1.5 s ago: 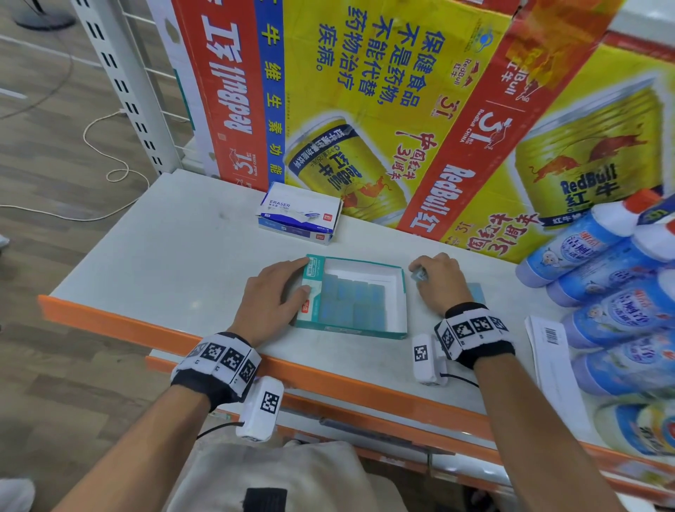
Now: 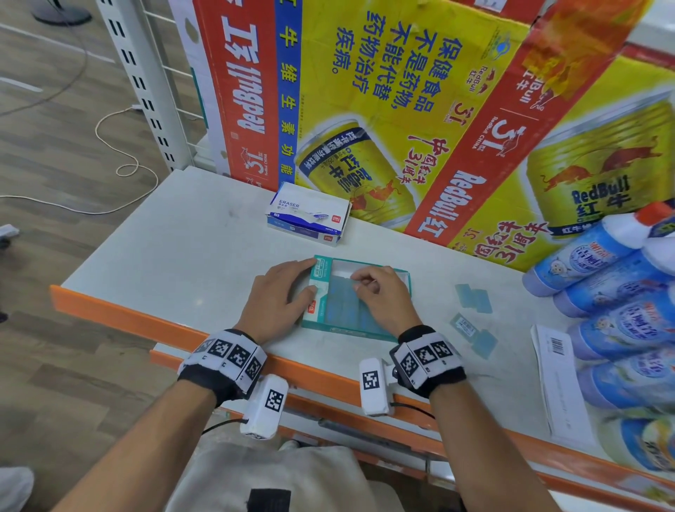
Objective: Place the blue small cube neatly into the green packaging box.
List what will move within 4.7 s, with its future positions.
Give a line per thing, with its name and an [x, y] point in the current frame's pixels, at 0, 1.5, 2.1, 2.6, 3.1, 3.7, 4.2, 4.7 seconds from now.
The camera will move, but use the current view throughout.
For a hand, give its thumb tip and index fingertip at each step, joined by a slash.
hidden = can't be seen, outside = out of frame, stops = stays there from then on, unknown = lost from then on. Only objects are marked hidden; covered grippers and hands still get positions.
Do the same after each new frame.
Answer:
small blue block: [465, 296] [437, 273] [370, 314] [367, 316] stops
small blue block: [481, 301] [481, 301] [481, 301] [481, 301] [481, 301] [459, 299] [416, 270] [372, 291]
right hand: [356, 282]/[350, 278] [435, 269]/[432, 263] [373, 299]/[370, 300] [370, 310]/[366, 306] [426, 288]/[420, 280] [461, 307]/[452, 296] [413, 274]/[406, 264] [379, 279]/[372, 276]

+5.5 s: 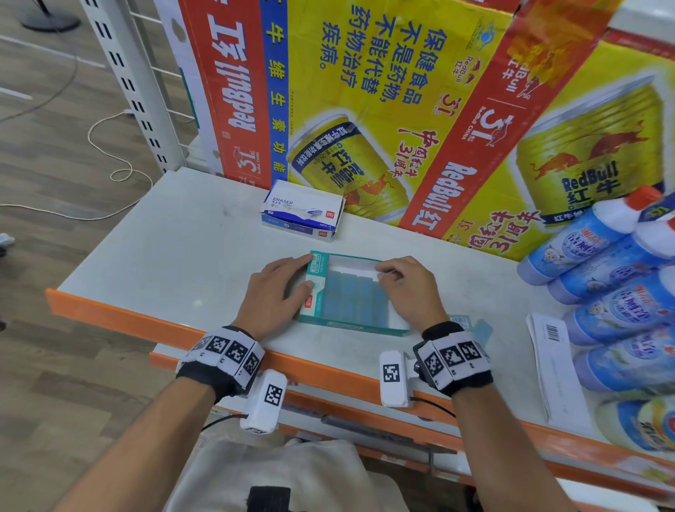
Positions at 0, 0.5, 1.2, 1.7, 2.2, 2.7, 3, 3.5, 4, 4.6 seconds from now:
small blue block with label: [460, 321] [456, 322] [442, 299] [386, 307] [382, 314] stops
small blue block: [481, 331] [481, 331] [481, 331] [481, 331] [481, 331] [481, 331] [472, 326] [461, 318] [422, 287] [385, 287]
right hand: [385, 273]/[376, 267] [464, 327]/[452, 303] [456, 291]/[436, 285] [394, 297]/[388, 295] [383, 307]/[384, 308] [423, 293]/[410, 290] [468, 318]/[461, 304] [460, 328]/[459, 314] [429, 281]/[419, 272] [396, 277]/[389, 273]

